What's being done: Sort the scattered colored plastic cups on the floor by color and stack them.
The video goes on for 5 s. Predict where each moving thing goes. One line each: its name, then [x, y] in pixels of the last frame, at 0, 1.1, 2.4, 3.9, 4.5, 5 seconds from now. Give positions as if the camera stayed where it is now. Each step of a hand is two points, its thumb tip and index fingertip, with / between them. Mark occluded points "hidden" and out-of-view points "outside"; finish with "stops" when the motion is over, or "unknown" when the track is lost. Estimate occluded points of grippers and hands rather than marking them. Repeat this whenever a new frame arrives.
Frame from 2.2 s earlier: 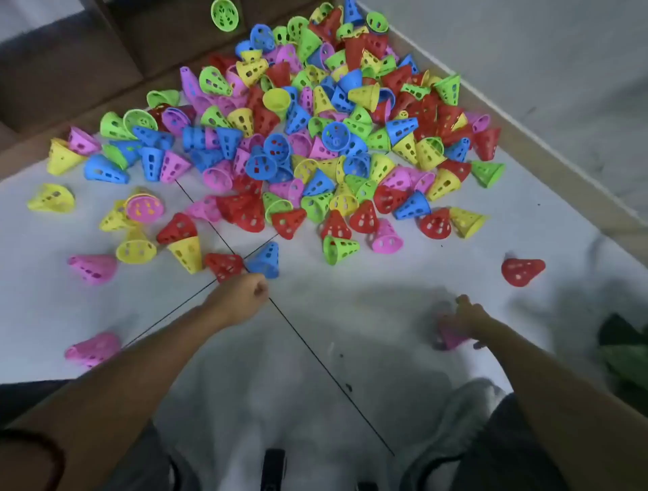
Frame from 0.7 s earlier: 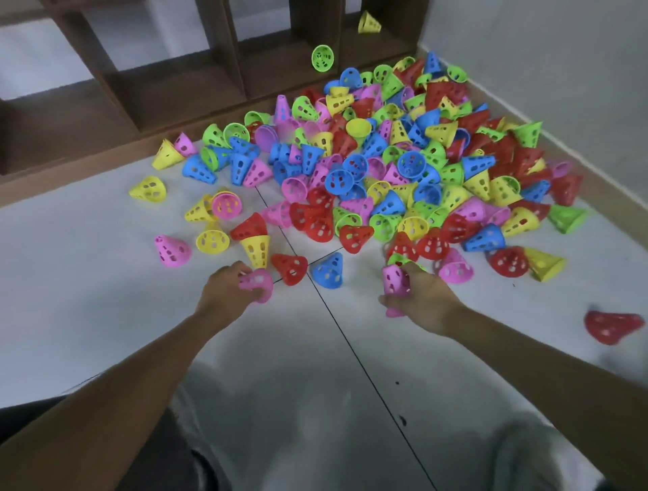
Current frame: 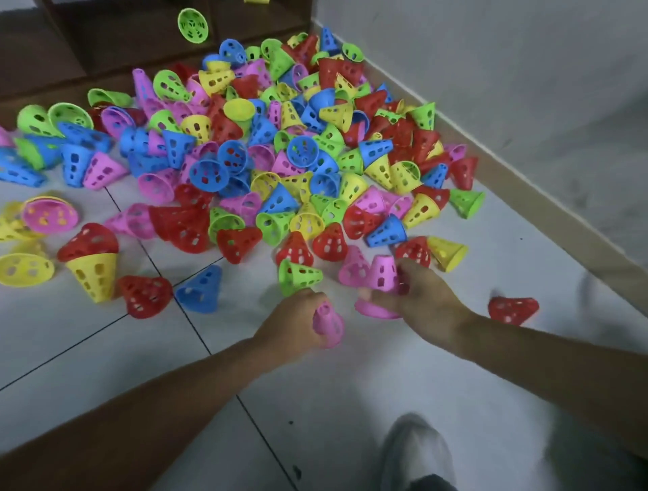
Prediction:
pink plastic cup: [381, 286] [318, 344] [294, 349] hidden hidden hidden
blue plastic cup: [200, 291] [200, 291] [214, 303] [248, 343] [233, 348] [233, 348]
green plastic cup: [298, 276] [298, 276] [283, 309] [339, 326] [318, 332] [251, 325]
left hand: [330, 339]/[325, 318] [239, 343]/[245, 314] [238, 314]/[215, 289] [248, 362]/[258, 322] [159, 316]/[165, 273] [141, 331]/[160, 280]
right hand: [361, 296]/[373, 282] [318, 356]/[317, 326] [284, 302]/[286, 296] [340, 313]/[355, 324] [298, 331]/[332, 308] [236, 353]/[274, 277]

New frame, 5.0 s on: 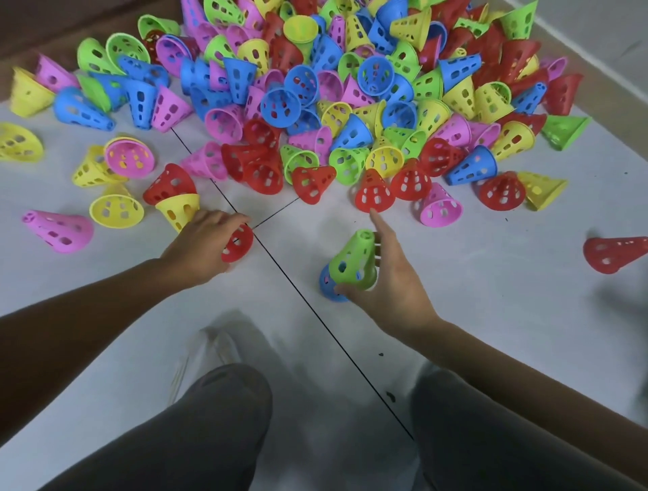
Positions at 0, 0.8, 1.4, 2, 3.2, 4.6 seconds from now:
green plastic cup: [355, 260] [344, 288] hidden hidden hidden hidden
red plastic cup: [237, 243] [289, 253] [352, 280] [343, 274] hidden hidden
pink plastic cup: [439, 207] [439, 207] [433, 214] [421, 234] [332, 276] [339, 292]
yellow plastic cup: [179, 210] [179, 210] [179, 210] [179, 210] [186, 220] [326, 271]
left hand: [232, 270]/[244, 220] [307, 275]/[285, 232] [351, 303]/[354, 260] [338, 292]/[346, 246] [192, 252]/[189, 206] [331, 295]/[322, 249]
right hand: [338, 288]/[373, 212] [376, 262]/[390, 233] [417, 224]/[425, 210] [411, 245]/[442, 221] [323, 293]/[337, 261] [371, 227]/[364, 189]

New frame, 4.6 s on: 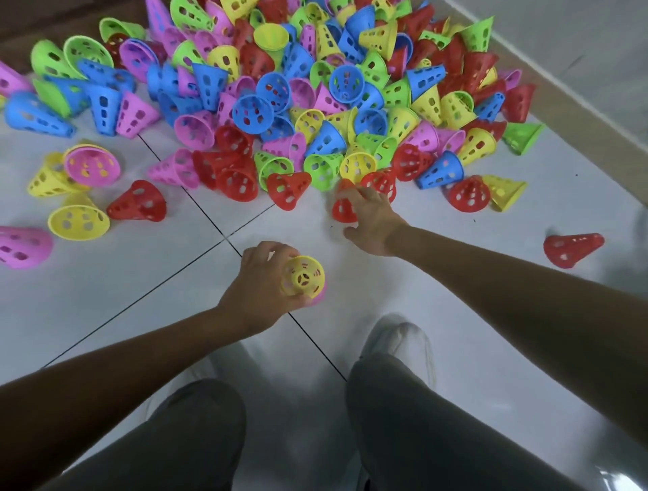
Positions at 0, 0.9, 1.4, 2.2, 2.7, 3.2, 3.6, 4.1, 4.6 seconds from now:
red plastic cup: [345, 203] [365, 240] [317, 234] [295, 266] [295, 266] hidden hidden hidden hidden
red plastic cup: [288, 189] [288, 189] [289, 194] [257, 223] [268, 208] [291, 252] [292, 257] [283, 255] [283, 255]
red plastic cup: [380, 183] [380, 183] [380, 183] [380, 183] [376, 188] [364, 228] [358, 239] [354, 244] [301, 248]
red plastic cup: [238, 180] [238, 180] [238, 180] [238, 180] [238, 180] [238, 180] [238, 180] [234, 192] [234, 206]
left hand: [310, 301]/[299, 255] [264, 232]/[268, 196] [294, 209]/[293, 180] [248, 239]/[244, 217] [285, 229]/[276, 193] [300, 282]/[300, 243] [291, 288]/[296, 249] [234, 216]/[230, 180] [238, 227]/[222, 200]
right hand: [347, 231]/[339, 195] [345, 250]/[374, 226] [298, 252]/[322, 220] [297, 272]/[313, 228] [366, 192]/[380, 160] [355, 237]/[359, 226] [348, 247]/[371, 237] [355, 241]/[356, 249] [289, 277]/[304, 231]

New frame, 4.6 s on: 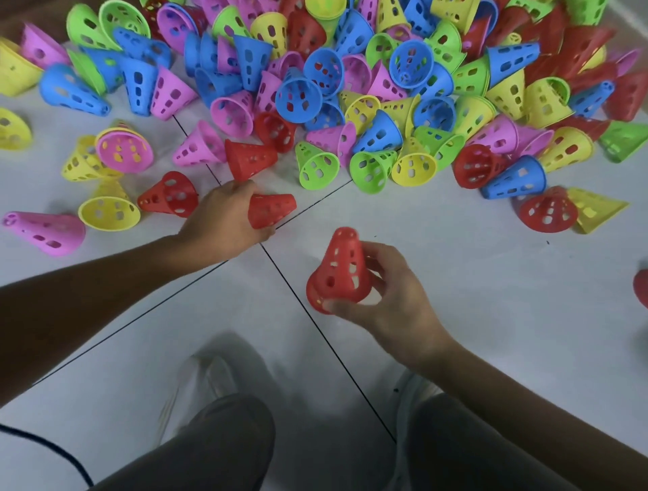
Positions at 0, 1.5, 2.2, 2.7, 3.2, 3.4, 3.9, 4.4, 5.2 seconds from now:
red plastic cup: [270, 210] [340, 277] [338, 278] [338, 278] [338, 278] hidden hidden hidden hidden
yellow plastic cup: [413, 164] [413, 164] [408, 188] [419, 219] [343, 262] [339, 277] [341, 287] hidden hidden
green plastic cup: [317, 166] [317, 166] [319, 165] [309, 199] [292, 206] [296, 217] [337, 244] [344, 288] [337, 288]
green plastic cup: [372, 170] [372, 170] [372, 170] [372, 170] [372, 170] [372, 170] [372, 170] [372, 170] [360, 185]
left hand: [273, 231]/[257, 199] [335, 309]/[345, 254] [325, 160]/[320, 138] [324, 184]/[309, 191] [292, 195]/[288, 180] [294, 216]/[303, 209] [347, 268]/[341, 225] [354, 309]/[363, 259] [265, 172]/[260, 151]
right hand: [326, 307]/[348, 252] [409, 189]/[416, 137] [396, 218]/[413, 202] [401, 240]/[443, 205] [332, 300]/[353, 245] [335, 304]/[349, 260] [372, 307]/[376, 265] [395, 250]/[394, 225] [363, 201]/[362, 164]

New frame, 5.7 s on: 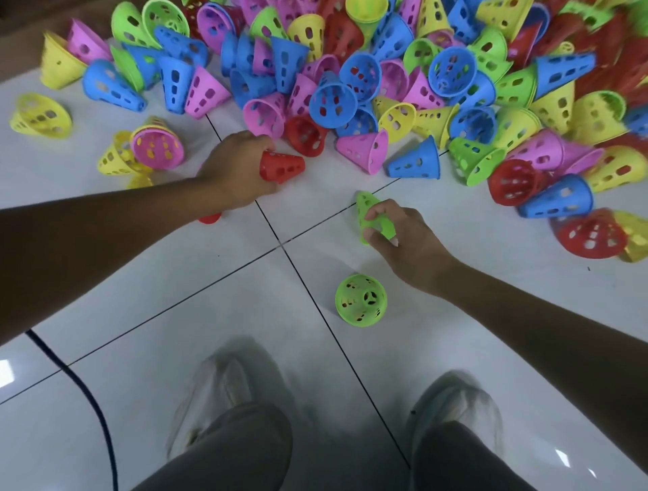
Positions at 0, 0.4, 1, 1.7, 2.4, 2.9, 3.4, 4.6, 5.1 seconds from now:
green plastic cup: [375, 218] [395, 237] [385, 276] [363, 312] hidden hidden hidden hidden hidden
red plastic cup: [280, 167] [298, 183] [316, 225] [357, 274] [362, 297] [361, 297] [361, 297] hidden hidden
blue plastic cup: [416, 161] [416, 161] [416, 161] [416, 161] [416, 161] [417, 187] [423, 199] [364, 300] hidden
pink plastic cup: [233, 167] [233, 167] [233, 167] [233, 167] [233, 167] [255, 202] [247, 206] [326, 232] [373, 298]
left hand: [280, 187]/[272, 154] [307, 209]/[287, 175] [317, 242]/[311, 224] [364, 305]/[354, 263] [361, 320]/[374, 266] [266, 208]/[269, 177] [262, 209]/[255, 204] [343, 242]/[328, 217] [380, 317]/[387, 275]
right hand: [366, 232]/[367, 222] [381, 263]/[401, 232] [367, 306]/[390, 261] [375, 331]/[394, 275] [434, 258]/[439, 216] [415, 211]/[419, 152] [404, 220]/[428, 194] [369, 325]/[385, 261] [449, 294]/[465, 243]

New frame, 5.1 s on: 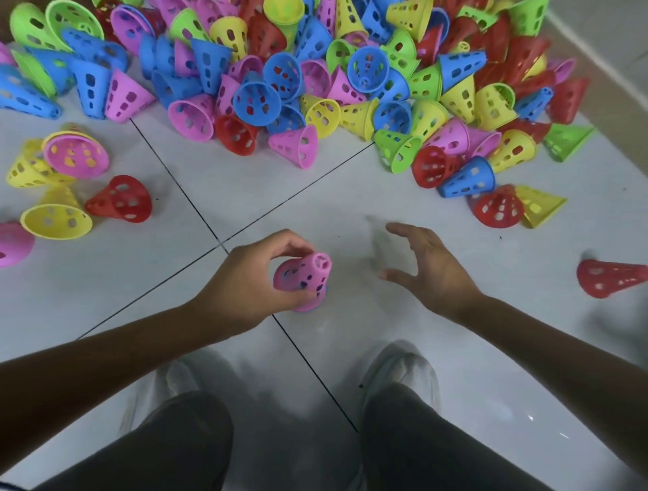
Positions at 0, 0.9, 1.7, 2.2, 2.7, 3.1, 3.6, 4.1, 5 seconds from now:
red plastic cup: [434, 166] [431, 167] [383, 216] [362, 237] [304, 281] [295, 289] [304, 304] [304, 304] hidden
pink plastic cup: [296, 146] [296, 146] [295, 147] [277, 180] [251, 222] [241, 235] [301, 240] [307, 263] [307, 280]
left hand: [312, 297]/[313, 257] [261, 238]/[273, 210] [274, 182]/[296, 144] [266, 206]/[259, 181] [254, 201]/[229, 236] [242, 207]/[226, 239] [286, 262]/[287, 219] [320, 295]/[316, 241] [275, 211]/[276, 194]
right hand: [380, 272]/[391, 224] [437, 195]/[445, 143] [372, 244]/[385, 202] [348, 272]/[360, 228] [303, 325]/[308, 257] [291, 308]/[300, 262] [332, 308]/[335, 255] [330, 303]/[327, 238] [387, 178]/[392, 131]

